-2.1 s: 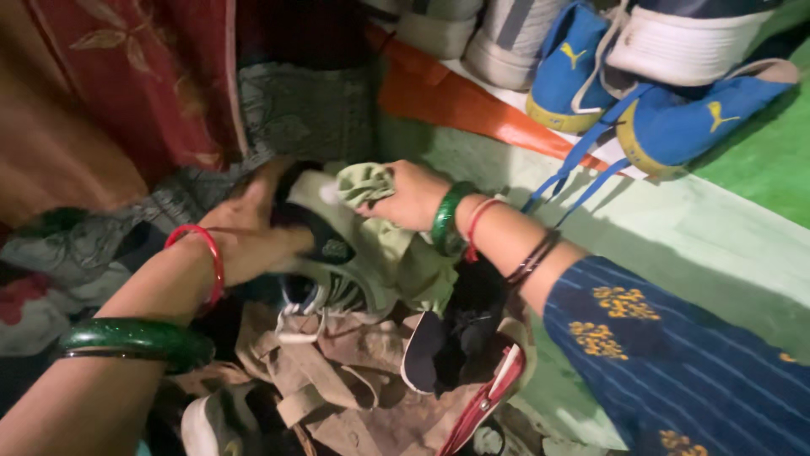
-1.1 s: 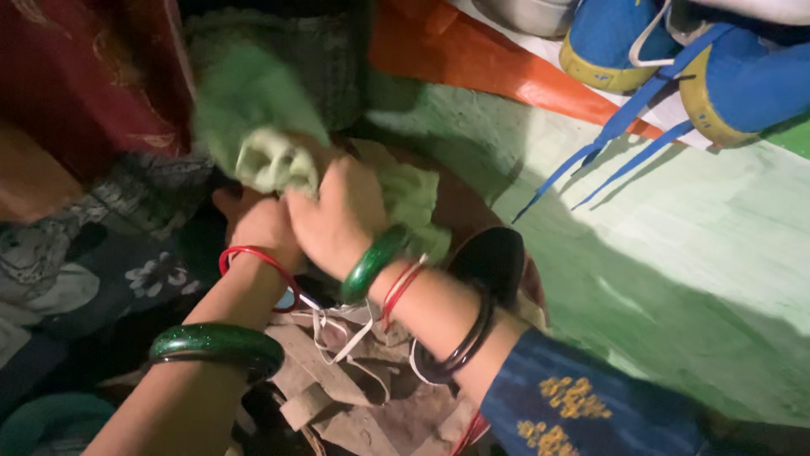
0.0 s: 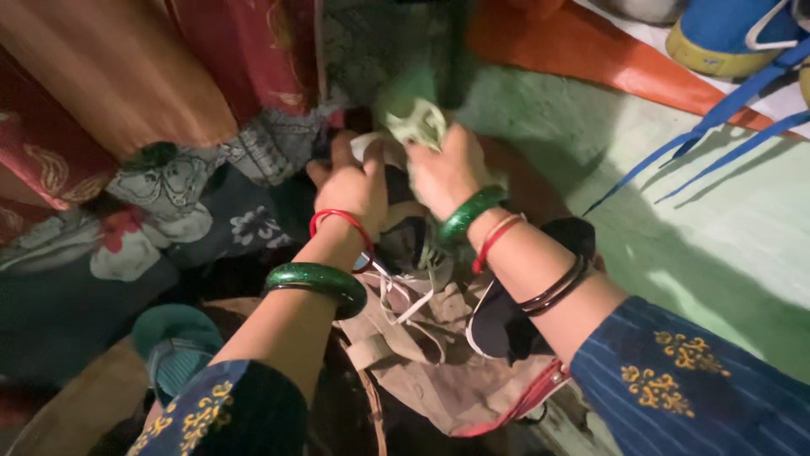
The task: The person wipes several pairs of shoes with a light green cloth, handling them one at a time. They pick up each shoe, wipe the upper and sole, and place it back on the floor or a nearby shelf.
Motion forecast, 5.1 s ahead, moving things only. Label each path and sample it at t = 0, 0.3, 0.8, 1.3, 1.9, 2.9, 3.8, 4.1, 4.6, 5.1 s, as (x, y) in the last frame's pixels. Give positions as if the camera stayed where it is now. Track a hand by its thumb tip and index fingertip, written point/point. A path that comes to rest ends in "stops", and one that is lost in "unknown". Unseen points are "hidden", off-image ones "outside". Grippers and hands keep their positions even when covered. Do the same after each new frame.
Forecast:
light green cloth: (415, 111) (431, 182) (389, 160) (376, 160) (370, 147) (298, 180) (410, 248) (458, 210) (459, 294) (383, 267)
white and navy sneaker: (399, 215) (365, 209) (366, 219) (361, 220) (356, 221) (318, 259) (330, 283) (380, 254) (327, 294) (335, 300)
left hand: (376, 152)/(346, 140) (336, 154)/(313, 142) (344, 153)/(318, 140) (339, 153)/(317, 141) (327, 160)/(307, 150) (285, 205)/(240, 205) (324, 268)/(216, 267) (367, 283)/(360, 180) (310, 217)/(229, 223) (310, 226)/(259, 241)
right hand: (417, 143)/(426, 127) (434, 220)/(431, 197) (414, 196)/(404, 167) (403, 207)/(393, 181) (388, 185)/(388, 158) (330, 217)/(292, 190) (403, 227)/(393, 216) (405, 171)/(378, 166) (419, 275)/(373, 251) (389, 285)/(382, 267)

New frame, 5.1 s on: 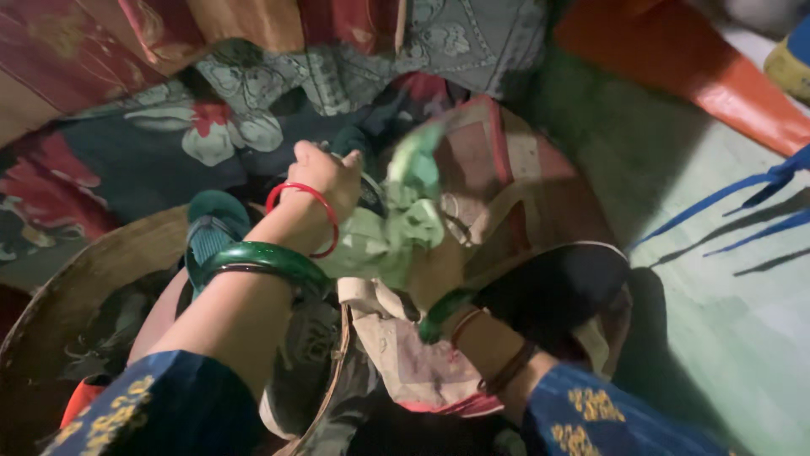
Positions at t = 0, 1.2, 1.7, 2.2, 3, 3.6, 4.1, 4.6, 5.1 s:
light green cloth: (405, 215) (486, 188) (483, 196) (466, 167) (482, 245) (560, 120) (582, 132) (568, 186) (474, 22)
white and navy sneaker: (357, 234) (412, 178) (427, 186) (411, 177) (444, 128) (473, 104) (482, 124) (470, 141) (428, 166)
left hand: (356, 159)/(311, 159) (459, 109)/(427, 117) (460, 113)/(460, 102) (423, 109)/(418, 105) (515, 209)/(541, 195) (480, 261)/(501, 245) outside (474, 72)/(458, 73) (443, 142)/(451, 139)
right hand: (405, 233)/(405, 216) (480, 169)/(486, 161) (468, 221)/(467, 237) (471, 181)/(480, 169) (525, 118)/(500, 145) (518, 106)/(512, 125) (493, 160)/(543, 53) (580, 108)/(585, 116) (444, 68)/(464, 18)

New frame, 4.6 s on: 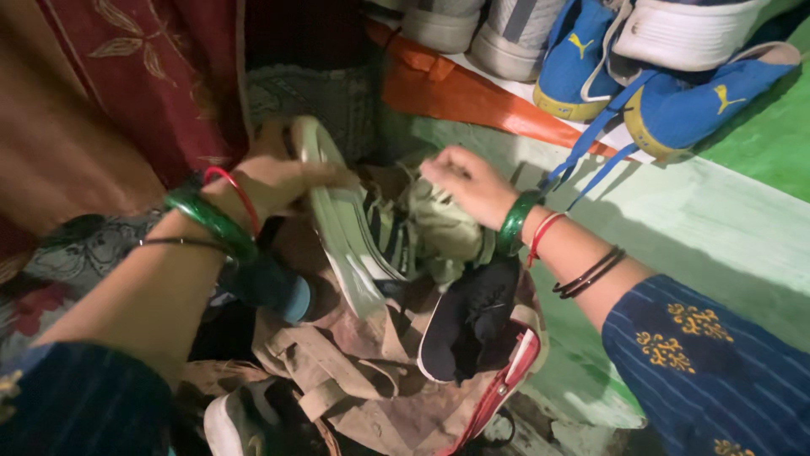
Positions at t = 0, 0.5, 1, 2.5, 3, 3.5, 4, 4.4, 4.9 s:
light green cloth: (445, 228) (336, 149) (378, 194) (544, 161) (772, 22) outside outside outside outside
white and navy sneaker: (361, 225) (329, 256) (342, 246) (376, 79) outside outside hidden outside outside
left hand: (344, 177)/(325, 176) (334, 232)/(337, 225) (343, 243)/(294, 176) outside outside unknown
right hand: (428, 173)/(432, 175) (327, 187)/(327, 149) (373, 199)/(377, 173) (529, 142)/(478, 15) (663, 2)/outside outside unknown

